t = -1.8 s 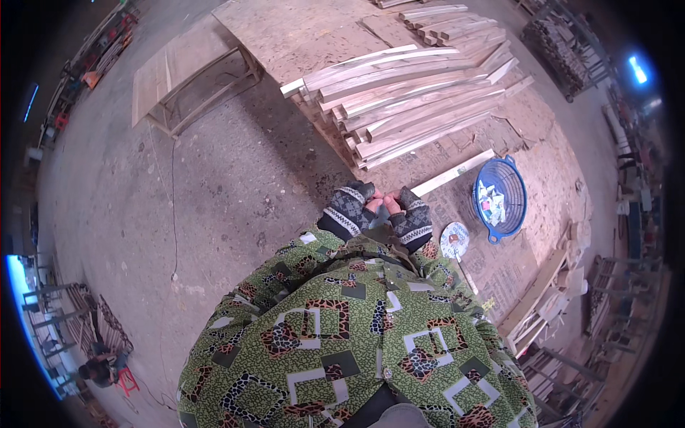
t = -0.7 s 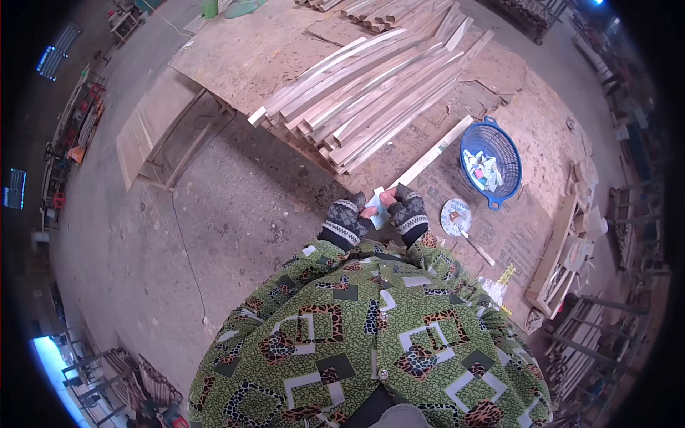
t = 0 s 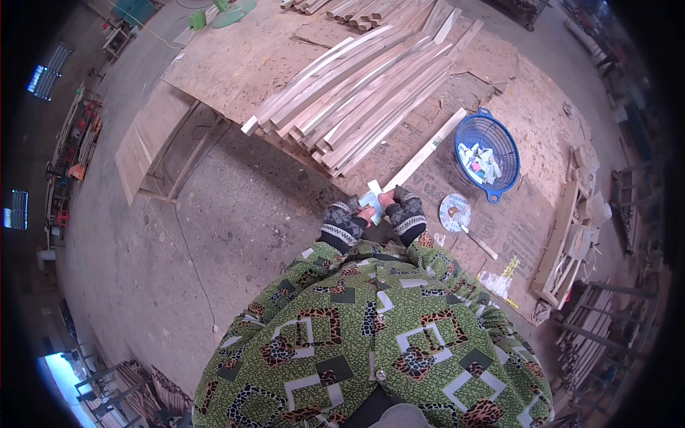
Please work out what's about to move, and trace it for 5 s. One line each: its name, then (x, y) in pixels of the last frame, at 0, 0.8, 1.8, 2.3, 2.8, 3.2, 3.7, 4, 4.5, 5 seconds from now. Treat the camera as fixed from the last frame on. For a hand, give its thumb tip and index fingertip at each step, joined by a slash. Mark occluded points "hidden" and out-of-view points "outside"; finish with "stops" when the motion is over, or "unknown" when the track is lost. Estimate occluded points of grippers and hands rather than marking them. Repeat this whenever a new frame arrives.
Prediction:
small printed paper piece: (371, 207) (368, 204) (368, 209) (366, 212) (372, 205) (370, 219) (370, 229) (373, 226) (370, 231) (366, 213)
small paper scrap: hidden hidden (362, 200) (414, 166) hidden hidden hidden hidden hidden hidden
left hand: (371, 212)/(366, 213) (368, 205)/(362, 212) (344, 197)/(364, 203) (348, 198)/(353, 203) (352, 199)/(355, 199) (361, 217)/(363, 214) (347, 221)/(359, 224) (361, 222)/(360, 221) (365, 230)/(364, 229) (351, 214)/(352, 216)
right hand: (383, 196)/(383, 199) (429, 168)/(427, 159) (377, 203)/(376, 200) (437, 165)/(429, 167) (390, 207)/(383, 197) (382, 220)/(373, 214) (385, 233)/(374, 226) (384, 226)/(373, 223) (377, 230)/(381, 229) (383, 216)/(382, 214)

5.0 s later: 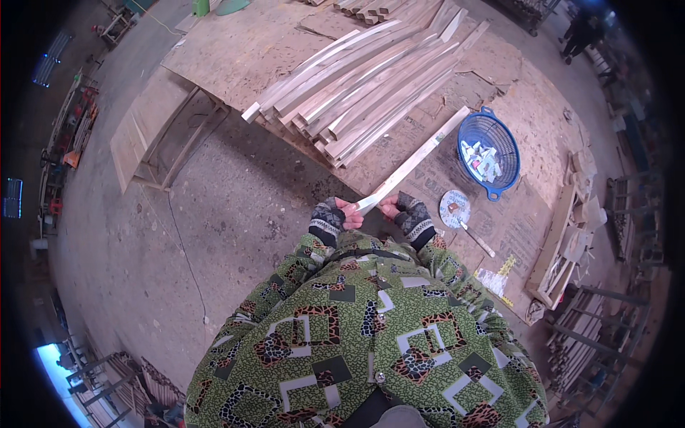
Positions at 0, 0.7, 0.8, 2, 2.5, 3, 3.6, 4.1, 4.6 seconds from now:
small printed paper piece: (367, 204) (369, 202) (370, 203) (374, 194) (380, 191) (383, 192) (382, 192) (373, 196) (372, 192)
left hand: (352, 205)/(352, 208) (353, 206)/(352, 207) (355, 208)/(354, 209) (372, 193)/(369, 190) (378, 186)/(377, 182) (380, 189)/(380, 187) (368, 200)/(365, 196) (360, 220)/(350, 207) (349, 222)/(330, 202)
right hand: (385, 209)/(383, 206) (384, 205)/(381, 200) (386, 203)/(382, 200) (384, 187)/(387, 187) (390, 183)/(396, 180) (390, 186)/(397, 182) (391, 186)/(394, 178) (383, 192)/(380, 186) (388, 186)/(385, 176)

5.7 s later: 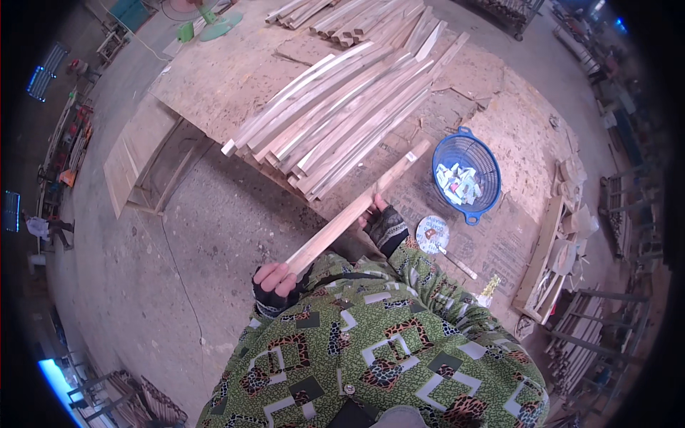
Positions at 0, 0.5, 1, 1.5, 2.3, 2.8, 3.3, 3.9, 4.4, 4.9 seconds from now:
curved wooden slat: (362, 203) (497, 198) (523, 253) (532, 252) (524, 267) stops
curved wooden slat: hidden hidden hidden (316, 109) (383, 191) (381, 188) (376, 186) (390, 177) stops
putty knife: (459, 264) (459, 264) (459, 264) (459, 264) (450, 251) (447, 256) (444, 249) (446, 234) (440, 242) (419, 255)
left hand: (291, 276)/(294, 277) (324, 229)/(305, 202) (313, 174)/(297, 144) (326, 157)/(314, 138) (338, 248)/(352, 248) (333, 246)/(344, 245) (327, 238)/(331, 241) (393, 247)/(409, 231) stops
right hand: (380, 194)/(376, 200) (502, 186)/(494, 184) (504, 272)/(511, 277) (514, 257)/(528, 254) (450, 258)/(455, 249) (446, 259)/(451, 256) (445, 260)/(446, 255) (452, 245)/(450, 238) (447, 250)/(446, 244) (422, 265)/(422, 259)

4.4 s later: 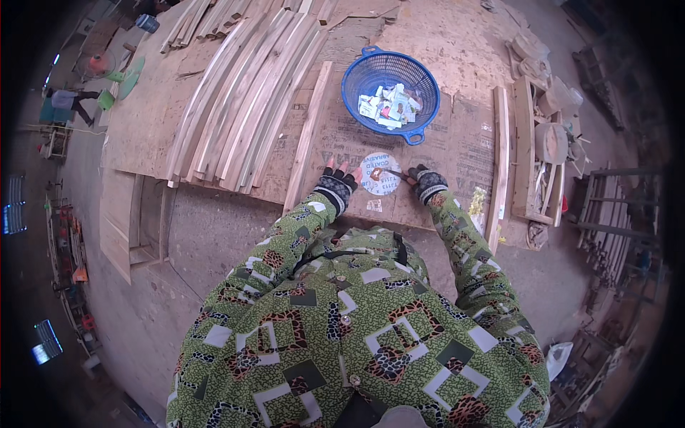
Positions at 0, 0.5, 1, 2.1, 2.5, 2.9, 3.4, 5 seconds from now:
curved wooden slat: (308, 132) (308, 132) (308, 132) (308, 132) (305, 147) (291, 165) hidden (263, 172)
putty knife: (397, 174) (380, 197) (391, 201) (388, 188) (386, 178) (286, 213) (272, 214) (250, 213)
left hand: (350, 199)/(360, 175) (350, 199)/(360, 175) (350, 196)/(359, 175) (349, 205)/(340, 169) (295, 229)/(282, 217) (285, 243)/(268, 223) unknown
right hand: (410, 179)/(408, 174) (389, 205)/(388, 199) (401, 210)/(402, 205) (401, 192)/(400, 188) (397, 187)/(395, 183) (319, 208)/(306, 200) (313, 206)/(296, 203) (285, 212)/(275, 204)

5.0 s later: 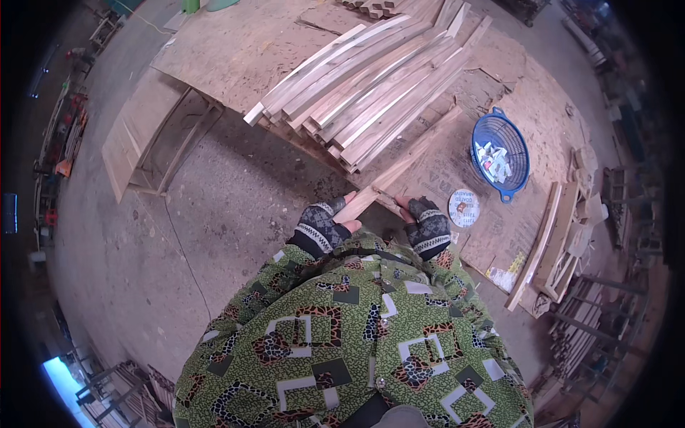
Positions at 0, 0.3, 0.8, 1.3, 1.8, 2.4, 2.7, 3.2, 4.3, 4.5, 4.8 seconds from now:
putty knife: (390, 199) (386, 204) (387, 207) (418, 202) (433, 191) (434, 174) (443, 174) (434, 175) (431, 161) (432, 157) (425, 166)
left hand: (357, 225)/(352, 196) (354, 224)/(350, 194) (356, 224)/(351, 192) (341, 211)/(353, 188) (359, 224)/(353, 202) (366, 232)/(359, 212) (343, 225)/(353, 233) (323, 226)/(343, 231) (333, 228)/(352, 230) (333, 228)/(348, 231) (339, 230)/(352, 233)
right hand: (409, 212)/(403, 200) (405, 216)/(399, 205) (403, 217)/(397, 210) (429, 210)/(424, 204) (445, 202)/(439, 196) (446, 182)/(441, 173) (453, 180)/(447, 174) (444, 182)/(438, 176) (442, 180)/(438, 164) (448, 175)/(441, 159) (445, 186)/(435, 169)

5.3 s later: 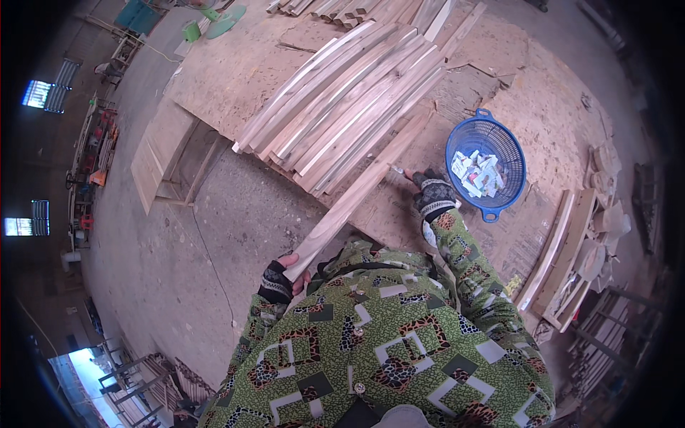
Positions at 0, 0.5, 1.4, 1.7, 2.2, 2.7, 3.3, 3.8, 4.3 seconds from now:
putty knife: (398, 171) (385, 194) (396, 197) (380, 177) (413, 203) (445, 242) (439, 243) (450, 235) (386, 188)
round sanding disc with putty: (430, 231) (430, 231) (430, 231) (430, 231) (430, 231) (430, 231) (444, 228) (448, 222) (448, 222)
left hand: (291, 254)/(310, 256) (292, 255)/(311, 255) (293, 254)/(315, 251) (293, 252)/(315, 251) (295, 253)/(316, 255) (284, 246)/(301, 250) (281, 244)/(299, 248) (287, 246)/(311, 249) (296, 251)/(321, 249)
right hand: (420, 192)/(408, 173) (403, 213)/(393, 192) (412, 212)/(399, 194) (394, 188)/(390, 184) (424, 215)/(420, 213) (451, 257)/(451, 246) (444, 252)/(445, 244) (454, 250)/(454, 241) (398, 201)/(395, 185)

